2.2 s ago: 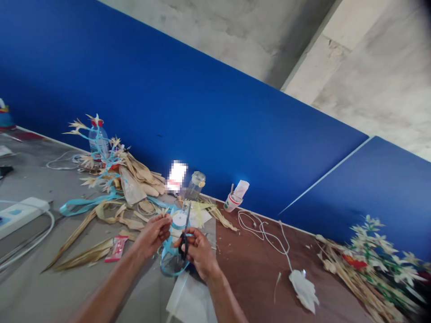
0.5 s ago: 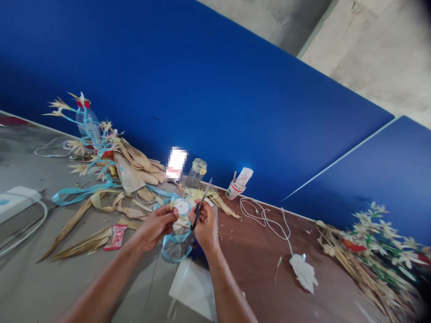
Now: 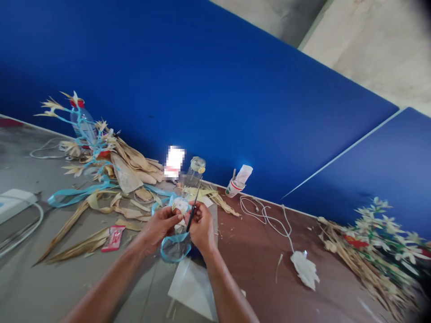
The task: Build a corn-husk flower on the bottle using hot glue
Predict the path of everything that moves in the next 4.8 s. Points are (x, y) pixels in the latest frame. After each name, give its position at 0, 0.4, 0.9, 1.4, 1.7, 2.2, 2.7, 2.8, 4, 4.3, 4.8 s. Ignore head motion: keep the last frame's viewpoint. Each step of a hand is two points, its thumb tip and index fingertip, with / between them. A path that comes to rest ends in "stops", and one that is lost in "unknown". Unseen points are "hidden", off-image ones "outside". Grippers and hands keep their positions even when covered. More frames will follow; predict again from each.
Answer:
black-handled scissors: (193, 209) (190, 210) (193, 209) (195, 208) (195, 208) (185, 227) (181, 228) (182, 228) (182, 229) (195, 221) (199, 217)
small corn-husk flower: (181, 208) (180, 207) (179, 207) (179, 209) (172, 208) (169, 206) (175, 212) (176, 213) (174, 212) (172, 208) (180, 214)
left hand: (185, 213)/(179, 217) (184, 211)/(178, 217) (188, 214)/(181, 219) (185, 215)/(182, 217) (180, 210)/(176, 216) (178, 209)/(174, 214) (180, 209)/(176, 216) (181, 209)/(177, 216) (181, 209)/(178, 215) (183, 211)/(177, 215) (188, 223)/(183, 225)
right hand: (184, 213)/(188, 203) (182, 214)/(186, 203) (186, 213)/(190, 201) (186, 213)/(191, 204) (185, 216)/(188, 204) (181, 236)/(180, 225) (176, 236)/(177, 226) (177, 235)/(177, 227) (176, 233)/(176, 229) (184, 224)/(188, 216) (190, 222)/(195, 212)

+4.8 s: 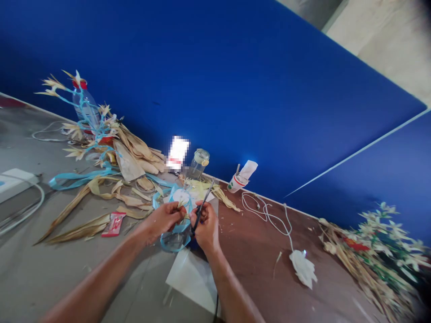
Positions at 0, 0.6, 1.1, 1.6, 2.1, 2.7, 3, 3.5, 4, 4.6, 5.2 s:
black-handled scissors: (201, 210) (201, 212) (181, 224) (177, 227) (177, 228) (178, 228) (194, 215) (201, 214) (205, 209) (180, 223) (179, 223)
small corn-husk flower: (182, 205) (183, 208) (165, 192) (167, 192) (167, 192) (166, 192) (171, 196) (185, 212) (186, 210) (174, 200) (173, 199)
left hand: (189, 215)/(184, 217) (188, 204)/(181, 209) (177, 195)/(170, 199) (178, 196)/(171, 201) (179, 196)/(172, 201) (178, 195)/(171, 201) (181, 198)/(175, 203) (190, 208)/(183, 212) (194, 218)/(185, 221) (182, 204)/(174, 207) (183, 206)/(173, 207)
right hand: (191, 214)/(196, 205) (191, 214)/(197, 207) (173, 230)/(176, 220) (170, 231)/(172, 226) (170, 231)/(171, 228) (171, 230)/(172, 229) (179, 219)/(188, 209) (189, 213)/(198, 205) (194, 211)/(200, 202) (172, 226)/(174, 217) (171, 227)/(172, 218)

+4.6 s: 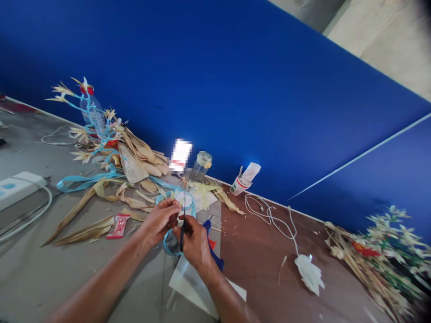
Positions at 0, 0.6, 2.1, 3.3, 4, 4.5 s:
black-handled scissors: (183, 225) (182, 225) (183, 226) (195, 220) (205, 214) (202, 215)
small corn-husk flower: (177, 202) (176, 201) (175, 201) (180, 207) (189, 213) (189, 215)
left hand: (186, 206)/(177, 209) (186, 208)/(177, 210) (186, 210)/(178, 210) (188, 207)/(179, 210) (197, 222)/(188, 224) (195, 217)/(187, 219)
right hand: (175, 228)/(177, 219) (174, 229)/(175, 220) (174, 230)/(176, 222) (183, 222)/(189, 212) (195, 216)/(202, 206) (193, 217)/(199, 208)

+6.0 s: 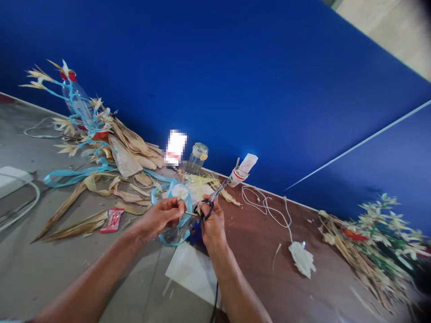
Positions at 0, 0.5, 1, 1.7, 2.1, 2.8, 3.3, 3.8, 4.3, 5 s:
black-handled scissors: (210, 203) (206, 206) (203, 206) (198, 209) (200, 208) (198, 210) (196, 211) (193, 210) (191, 210) (181, 217)
small corn-husk flower: (187, 211) (187, 209) (187, 207) (183, 204) (183, 203) (181, 203) (182, 208) (180, 210) (166, 189) (166, 190)
left hand: (189, 209)/(181, 213) (191, 210)/(186, 212) (194, 216)/(188, 218) (190, 207)/(185, 210) (188, 209)/(184, 212) (183, 208)/(181, 211) (187, 204)/(179, 208) (187, 205)/(179, 208) (178, 194)/(172, 197) (179, 196)/(174, 198)
right hand: (200, 202)/(205, 198) (195, 205)/(202, 198) (194, 207)/(201, 198) (188, 210)/(196, 200) (188, 210)/(197, 199) (188, 214)/(193, 202) (187, 213)/(192, 203) (182, 215)/(188, 204) (177, 215)/(184, 205) (170, 222)/(175, 213)

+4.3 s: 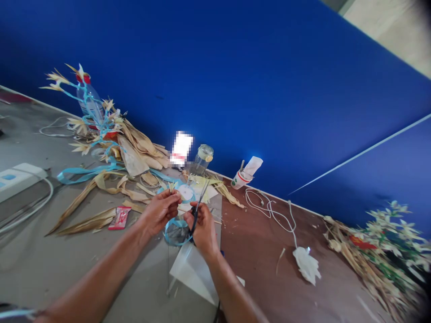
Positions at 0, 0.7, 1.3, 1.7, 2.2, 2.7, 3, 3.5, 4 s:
black-handled scissors: (197, 211) (187, 217) (188, 217) (189, 216) (188, 216) (186, 218) (186, 218) (187, 218) (189, 216)
right hand: (183, 215)/(190, 206) (176, 221)/(180, 213) (177, 219)/(180, 214) (178, 217)/(180, 215) (177, 219)/(180, 215) (177, 220)/(179, 217) (177, 219)/(179, 218) (178, 219)/(179, 218) (181, 221)/(186, 212)

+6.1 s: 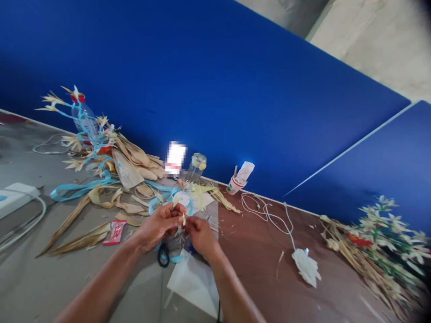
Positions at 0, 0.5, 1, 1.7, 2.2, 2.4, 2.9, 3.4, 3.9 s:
small corn-husk flower: (183, 216) (186, 217) (186, 214) (187, 213) (184, 212) (188, 214) (188, 214) (191, 214) (193, 216)
left hand: (186, 217)/(184, 214) (190, 217)/(185, 214) (185, 213)/(184, 216) (188, 213)/(185, 217) (190, 218)/(188, 210) (187, 212)/(189, 211) (184, 210)/(186, 208) (188, 214)/(187, 212) (195, 222)/(192, 224)
right hand: (186, 224)/(182, 227) (185, 223)/(187, 226) (191, 216)/(194, 218) (191, 215)/(190, 214) (188, 221)/(186, 219) (193, 217)/(192, 217) (196, 215)/(195, 214) (197, 215)/(195, 214) (199, 214)/(199, 214)

